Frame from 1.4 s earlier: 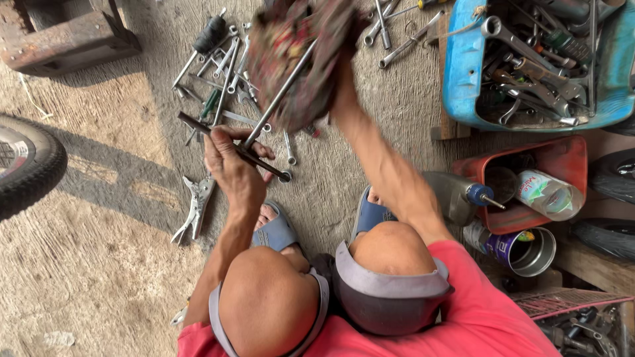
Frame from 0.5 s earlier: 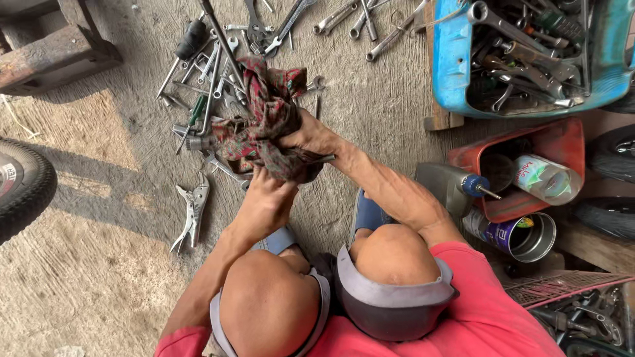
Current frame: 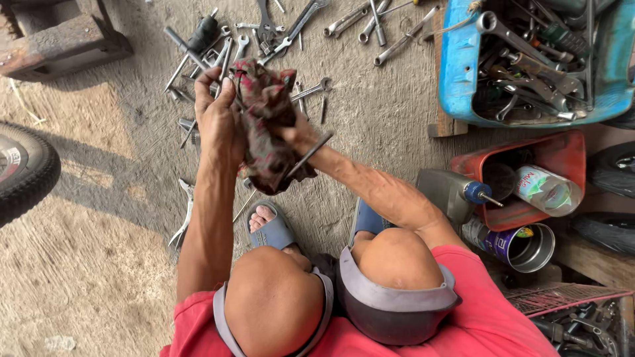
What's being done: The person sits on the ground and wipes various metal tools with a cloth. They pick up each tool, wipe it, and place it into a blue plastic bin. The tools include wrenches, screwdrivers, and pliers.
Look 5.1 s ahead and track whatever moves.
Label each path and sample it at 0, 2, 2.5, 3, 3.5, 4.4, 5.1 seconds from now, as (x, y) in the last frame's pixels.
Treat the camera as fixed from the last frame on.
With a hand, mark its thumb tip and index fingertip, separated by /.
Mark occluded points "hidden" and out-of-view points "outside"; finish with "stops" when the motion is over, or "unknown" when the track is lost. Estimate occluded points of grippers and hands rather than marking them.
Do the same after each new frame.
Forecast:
dirty red patterned cloth: (266, 124) (391, 142) (375, 148) (342, 102) (338, 99) (371, 141) (371, 131)
long T-handle socket wrench: (243, 99) (543, 41) stops
offset steel ring wrench: (349, 19) (349, 19) (352, 24) (322, 128) (333, 130) (343, 22) (587, 37)
yellow and black screwdriver: (405, 7) (405, 7) (405, 7) (405, 7) hidden hidden outside
left hand: (222, 75)/(217, 64) outside (342, 35)/(336, 31) (323, 140)/(324, 132) (327, 143)/(329, 133) outside (376, 6)/outside
right hand: (266, 124)/(259, 99) (380, 158)/(402, 134) (375, 170)/(385, 147) (329, 98)/(347, 78) (340, 93)/(329, 81) (361, 157)/(372, 131) (370, 152)/(379, 138)

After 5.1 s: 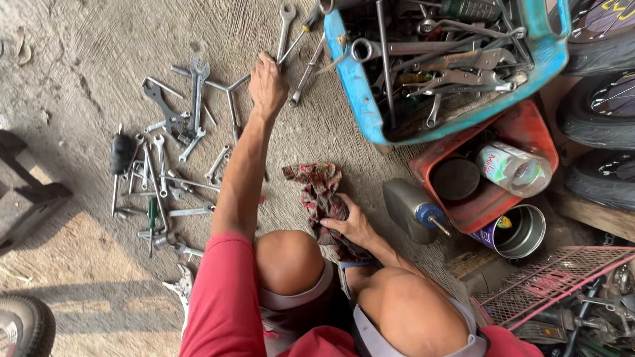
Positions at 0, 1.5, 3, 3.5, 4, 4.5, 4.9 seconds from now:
dirty red patterned cloth: (319, 196) (281, 174) (250, 208) (310, 224) (323, 183) stops
yellow and black screwdriver: (301, 35) (288, 175) (250, 202) (385, 83) (468, 85) stops
pair of long silver wrenches: (298, 55) (298, 55) (298, 55) (298, 55) (298, 55) (295, 53) (312, 54)
left hand: (276, 71)/(270, 61) (267, 245)/(270, 242) (251, 243)/(243, 232) (350, 157)/(354, 134) (273, 63)/(276, 59) (274, 52)/(271, 48) (309, 75)/(297, 70)
right hand: (324, 221)/(332, 196) (264, 163)/(260, 157) (244, 203)/(243, 184) (298, 206)/(308, 184) (325, 202)/(338, 173) stops

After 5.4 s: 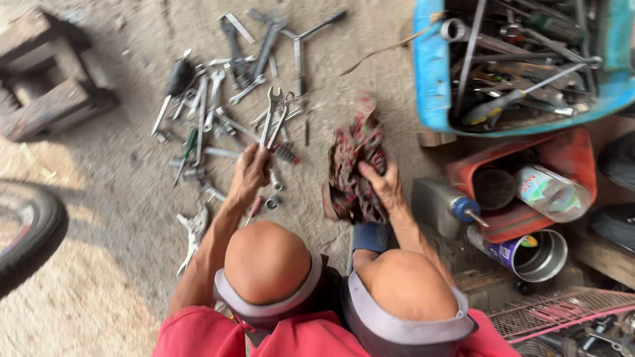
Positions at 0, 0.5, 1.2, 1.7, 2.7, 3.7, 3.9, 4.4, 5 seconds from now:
dirty red patterned cloth: (357, 169) (281, 132) (277, 163) (285, 154) (275, 171) (244, 179) (252, 159) (259, 164) (263, 146)
pair of long silver wrenches: (273, 124) (244, 180) (260, 156) (277, 163) (287, 161) (274, 173) (270, 169) (288, 169) (267, 114)
left hand: (267, 147)/(273, 152) (237, 215)/(246, 217) (236, 204)/(232, 202) (268, 201)/(273, 212) (297, 228)/(303, 211) (282, 197)/(292, 208) (265, 194)/(275, 199) (286, 196)/(288, 200) (251, 155)/(276, 179)
right hand: (358, 163)/(362, 143) (275, 116)/(275, 116) (281, 133)/(274, 129) (279, 128)/(273, 123) (282, 170)/(287, 168) (260, 175)/(261, 154) (260, 132)/(261, 131) (270, 133)/(270, 123) (273, 133)/(269, 124)

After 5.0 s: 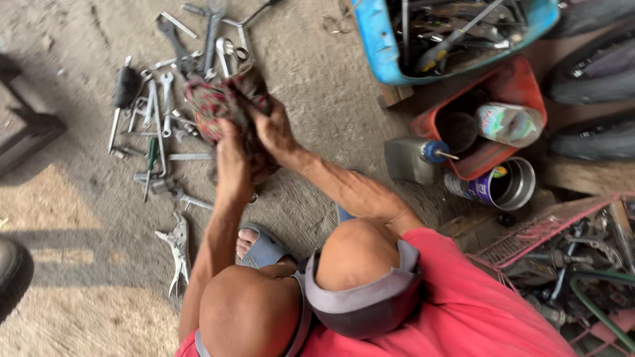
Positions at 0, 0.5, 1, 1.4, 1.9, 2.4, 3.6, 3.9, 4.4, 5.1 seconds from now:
dirty red patterned cloth: (233, 119) (312, 166) (312, 158) (332, 139) (257, 115) (225, 125) (256, 164) (260, 139) (309, 154) (326, 177)
pair of long silver wrenches: (233, 94) outside outside stops
Y-shaped socket wrench: (253, 26) (253, 26) (253, 26) (258, 42) (245, 110) (231, 143) (233, 144) (259, 151) (244, 131) outside
dark open-end wrenches: (212, 38) (212, 38) (212, 38) (212, 38) (212, 38) (212, 38) (212, 38) (212, 38) (212, 38) (240, 50)
left hand: (222, 126)/(251, 149) (362, 26)/(364, 20) (253, 30)/(248, 32) (264, 62)/(255, 63) (241, 151)/(239, 148) (254, 189)/(252, 188) (223, 174)/(213, 166) (247, 193)/(249, 189) (232, 153)/(233, 143) (211, 72)/(211, 55)
right hand: (240, 103)/(235, 96) (323, 176)/(327, 156) (324, 198)/(314, 150) (339, 146)/(344, 141) (272, 106)/(273, 110) (228, 139)/(231, 94) (271, 178)/(249, 141) (248, 146)/(248, 119) (309, 136)/(319, 110) (339, 197)/(321, 159)

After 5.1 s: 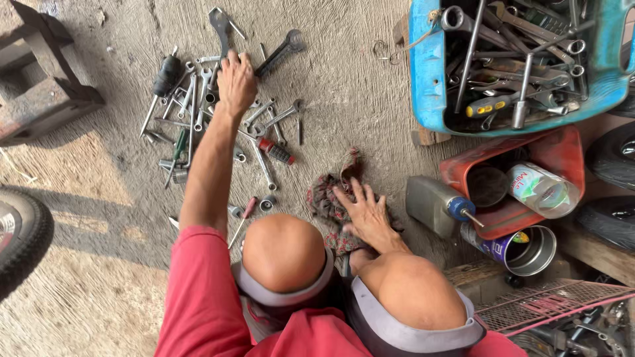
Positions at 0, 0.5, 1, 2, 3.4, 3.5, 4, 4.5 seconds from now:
dirty red patterned cloth: (339, 206) (317, 147) (307, 167) (358, 197) (285, 157) (322, 116) (311, 154) (320, 191)
dark open-end wrenches: (273, 60) (300, 144) (265, 148) (387, 79) (509, 85) stops
small thin metal rod: (263, 52) (263, 52) (263, 52) (263, 52) (262, 174) (260, 168) (305, 183) (299, 143)
left hand: (239, 77)/(242, 60) (313, 175)/(303, 153) (265, 188)/(272, 189) (323, 87)/(324, 78) (273, 183)/(276, 180) (259, 183)/(262, 184) (308, 208)/(301, 178) (300, 144)/(294, 148)
right hand: (349, 229)/(338, 188) (314, 145)/(315, 129) (296, 158)/(290, 150) (354, 199)/(350, 177) (285, 148)/(290, 136) (298, 123)/(304, 113) (310, 137)/(311, 133) (316, 170)/(314, 152)

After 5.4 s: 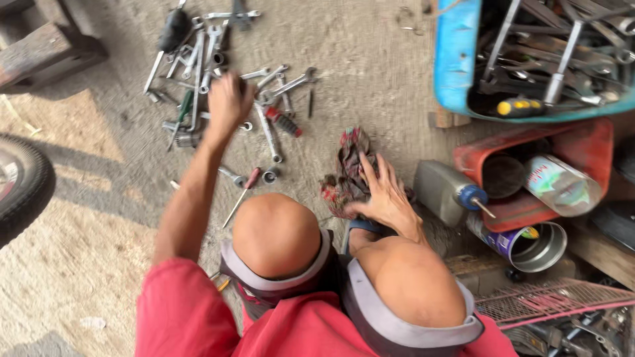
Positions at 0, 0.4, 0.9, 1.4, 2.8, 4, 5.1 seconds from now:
dirty red patterned cloth: (349, 177) (357, 170) (326, 71) (299, 134) (307, 86) (358, 176) (294, 119)
red and black screwdriver: (275, 115) (272, 125) (273, 186) (303, 122) (297, 162) (499, 48) (499, 48)
bunch of small silver wrenches: (283, 81) (283, 81) (283, 81) (283, 81) (283, 81) (279, 92) (286, 148)
left hand: (257, 82)/(241, 81) (274, 128)/(273, 132) (262, 223)/(255, 203) (276, 180)/(279, 168) (272, 197)/(276, 209) (287, 108)/(270, 102) (293, 164)/(292, 164)
right hand: (349, 207)/(362, 154) (360, 177)/(374, 156) (336, 71)/(335, 74) (296, 147)/(296, 132) (317, 81)/(306, 63) (357, 173)/(376, 151) (300, 112)/(310, 84)

